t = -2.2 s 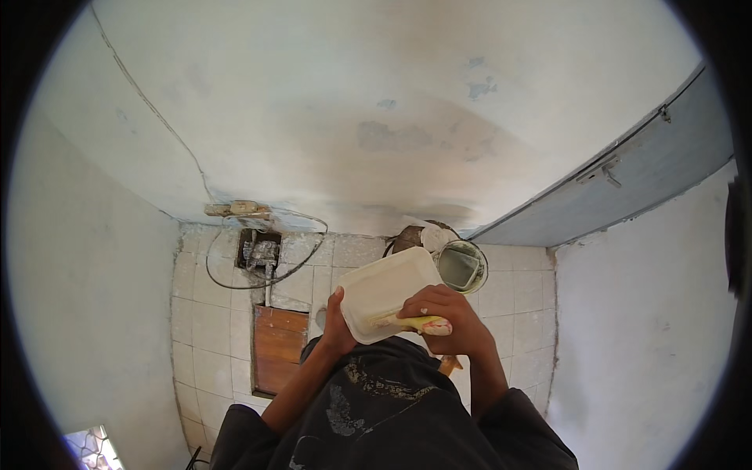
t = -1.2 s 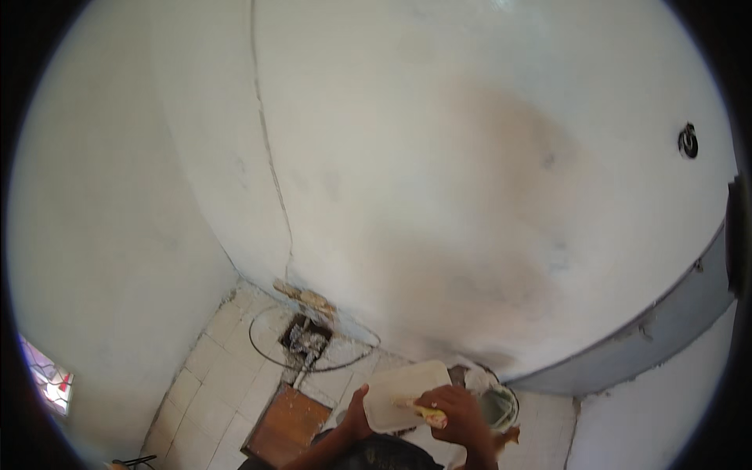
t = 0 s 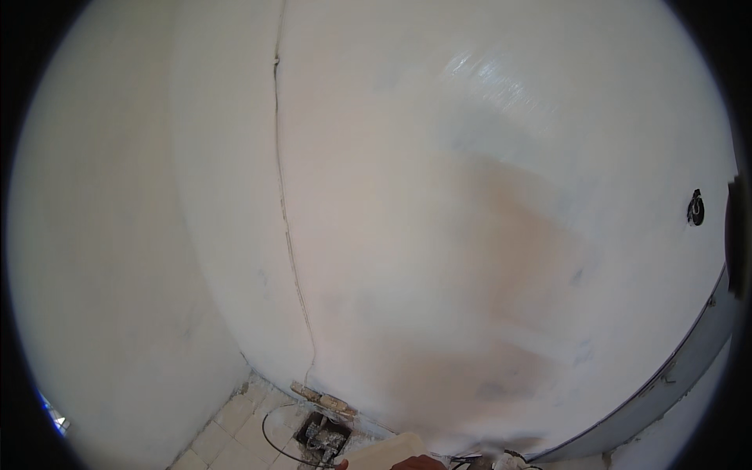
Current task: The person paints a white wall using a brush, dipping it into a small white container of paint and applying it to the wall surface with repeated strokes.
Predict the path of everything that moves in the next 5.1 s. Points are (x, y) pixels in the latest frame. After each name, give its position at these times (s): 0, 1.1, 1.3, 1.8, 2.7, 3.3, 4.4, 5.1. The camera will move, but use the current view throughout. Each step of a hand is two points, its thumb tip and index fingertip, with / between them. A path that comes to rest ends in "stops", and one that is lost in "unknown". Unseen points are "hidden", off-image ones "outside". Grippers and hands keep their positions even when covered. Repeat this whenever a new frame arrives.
white plastic paint container: (382, 457) (391, 428) (370, 440) (379, 457) (373, 455) (352, 453) (314, 447) (317, 434)
wide paintbrush with yellow handle: hidden hidden hidden (390, 453) (369, 460) (343, 451) (305, 440) (305, 433)
left hand: outside/(372, 458) outside/(362, 444) outside/(359, 448) (342, 440)/(374, 441) (340, 443)/(367, 447) (316, 441)/(344, 443) (277, 434)/(308, 436) (280, 421)/(311, 426)
right hand: outside (389, 466)/(377, 461) outside (403, 458)/(396, 451) (382, 466)/(373, 457) (362, 456)/(347, 447) (319, 449)/(306, 436) (316, 442)/(304, 430)

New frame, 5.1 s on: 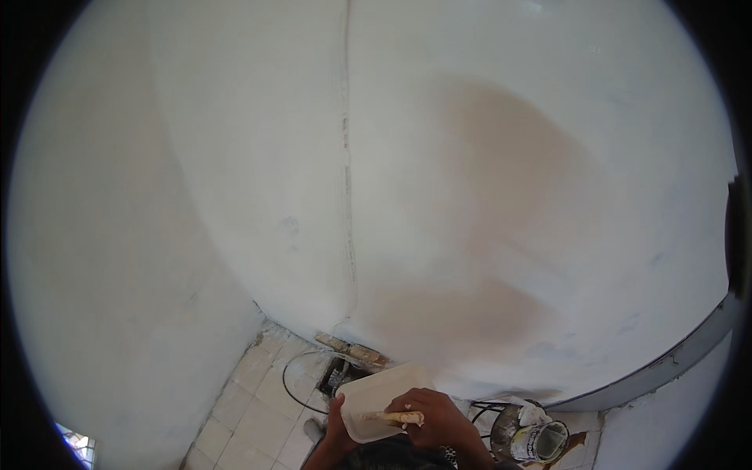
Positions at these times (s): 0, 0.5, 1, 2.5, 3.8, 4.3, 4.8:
white plastic paint container: (383, 401) (347, 392) (323, 377) (326, 378) (321, 384) (325, 387) (329, 387)
wide paintbrush with yellow handle: (391, 417) (352, 389) (344, 363) (373, 360) (370, 348) (376, 348) (388, 352)
left hand: (341, 395)/(372, 390) (309, 376)/(342, 375) (283, 363)/(318, 363) (280, 379)/(309, 373) (278, 388)/(307, 379) (281, 390)/(310, 382) (284, 390)/(314, 382)
right hand: (404, 424)/(392, 416) (369, 396)/(356, 387) (345, 370)/(345, 362) (364, 360)/(379, 354) (364, 352)/(378, 344) (370, 352)/(385, 343) (386, 359)/(401, 350)

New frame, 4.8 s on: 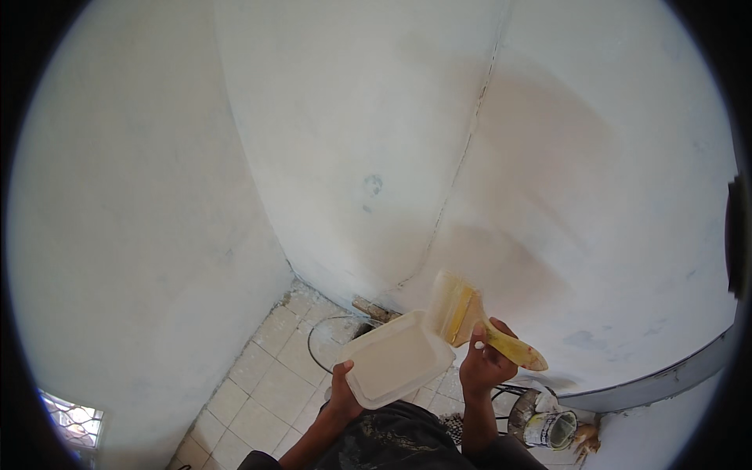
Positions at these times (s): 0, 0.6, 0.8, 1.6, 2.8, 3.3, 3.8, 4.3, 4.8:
white plastic paint container: (396, 357) (400, 355) (405, 359) (409, 360) (281, 319) (284, 316) (292, 319) (292, 315) (292, 312)
wide paintbrush with yellow handle: (481, 323) (471, 338) (479, 331) (507, 323) (471, 63) outside outside (407, 98) (403, 99)
left hand: (349, 361)/(376, 351) (357, 364)/(382, 351) (362, 368)/(385, 355) (365, 365)/(389, 353) (241, 311)/(271, 309) (249, 317)/(270, 312) (249, 315)/(277, 313) stops
right hand: (479, 330)/(493, 322) (467, 338)/(478, 332) (475, 330)/(486, 324) (520, 325)/(513, 320) (458, 72)/(485, 46) outside outside (422, 119)/(402, 101) (413, 111)/(392, 95)

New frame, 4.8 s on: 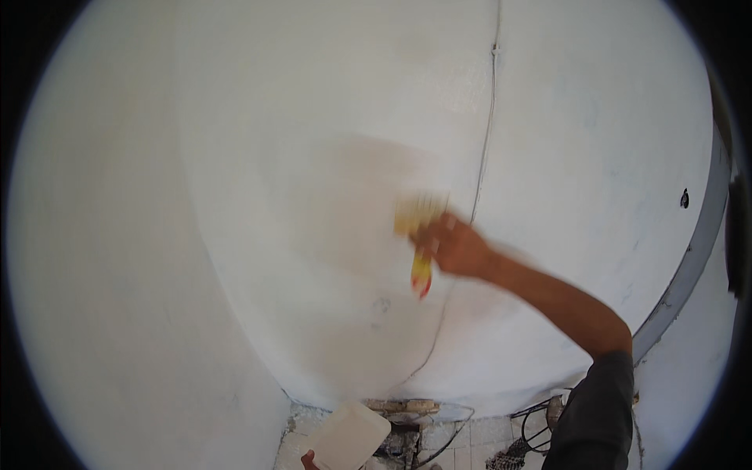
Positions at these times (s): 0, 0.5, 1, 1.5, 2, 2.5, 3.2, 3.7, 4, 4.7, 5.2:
white plastic paint container: (348, 437) (346, 440) (351, 442) (350, 446) (349, 441) (354, 444) (351, 457) (349, 448) (355, 443) stops
wide paintbrush with yellow handle: (421, 240) (413, 33) (426, 22) (413, 282) (425, 287) (467, 147) (436, 245) (421, 380) (397, 416) (393, 417) (401, 427)
left hand: (309, 451)/(330, 440) (305, 453)/(325, 441) (321, 457)/(329, 444) (311, 458)/(334, 447) (319, 455)/(333, 442) (314, 453)/(334, 442) (309, 468)/(330, 454) (307, 456)/(330, 443) (318, 450)/(340, 437) stops
right hand: (429, 246)/(413, 239) (431, 45)/(424, 33) (431, 26)/(443, 25) (423, 285)/(408, 275) (431, 299)/(421, 286) (477, 162)/(466, 144) (439, 257)/(433, 240) (416, 388)/(422, 379) (399, 423)/(396, 415) (393, 427)/(392, 414) (403, 435)/(407, 420)

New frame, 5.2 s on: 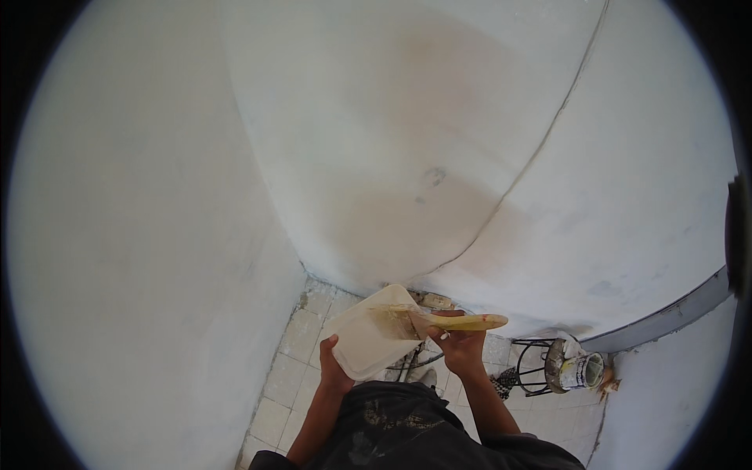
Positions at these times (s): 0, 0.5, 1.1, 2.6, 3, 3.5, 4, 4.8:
white plastic paint container: (372, 333) (370, 326) (352, 337) hidden (362, 334) (354, 337) (352, 332) (365, 336)
wide paintbrush with yellow handle: (428, 322) (469, 268) (435, 247) (461, 259) (521, 151) (488, 171) (421, 261) (377, 325)
left hand: (333, 336)/(359, 324) (325, 329)/(348, 315) (312, 345)/(337, 331) unknown
right hand: (427, 333)/(436, 316) (474, 274)/(481, 262) (438, 257)/(432, 246) (464, 265)/(461, 254) (518, 167)/(523, 151) (486, 186)/(489, 168) (424, 268)/(417, 258) (388, 331)/(377, 325)

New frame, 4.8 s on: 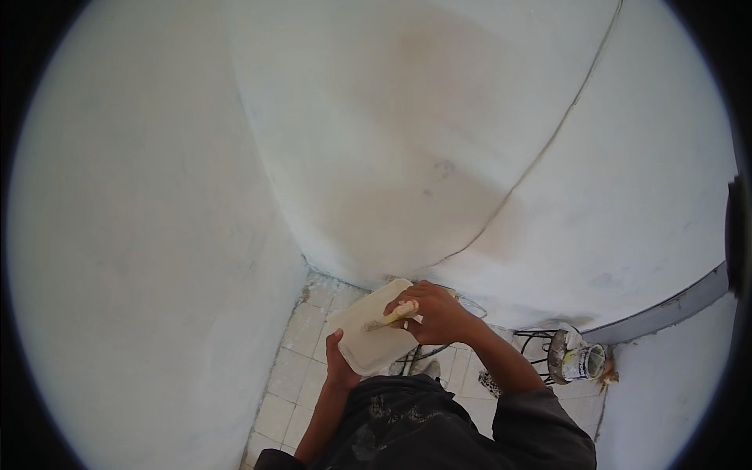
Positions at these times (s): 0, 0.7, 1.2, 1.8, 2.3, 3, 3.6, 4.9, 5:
white plastic paint container: (376, 328) (372, 317) (364, 341) (348, 339) (352, 340) (346, 333) (337, 345) (347, 344) (346, 342)
wide paintbrush with yellow handle: (391, 316) (451, 272) (422, 221) (515, 138) (401, 153) (396, 251) (416, 240) (458, 232) (477, 228)
left hand: (339, 329)/(365, 313) (326, 324)/(350, 308) (321, 350)/(345, 334) (303, 351)/(329, 333) (309, 350)/(334, 334) (306, 350)/(328, 333) (291, 357)/(314, 342) (301, 352)/(321, 338) (301, 351)/(322, 338)
right hand: (402, 322)/(392, 315) (460, 276)/(463, 264) (424, 231)/(419, 222) (511, 153)/(515, 137) (408, 165)/(406, 151) (399, 256)/(392, 246) (418, 252)/(413, 242) (457, 247)/(457, 231) (474, 242)/(476, 230)

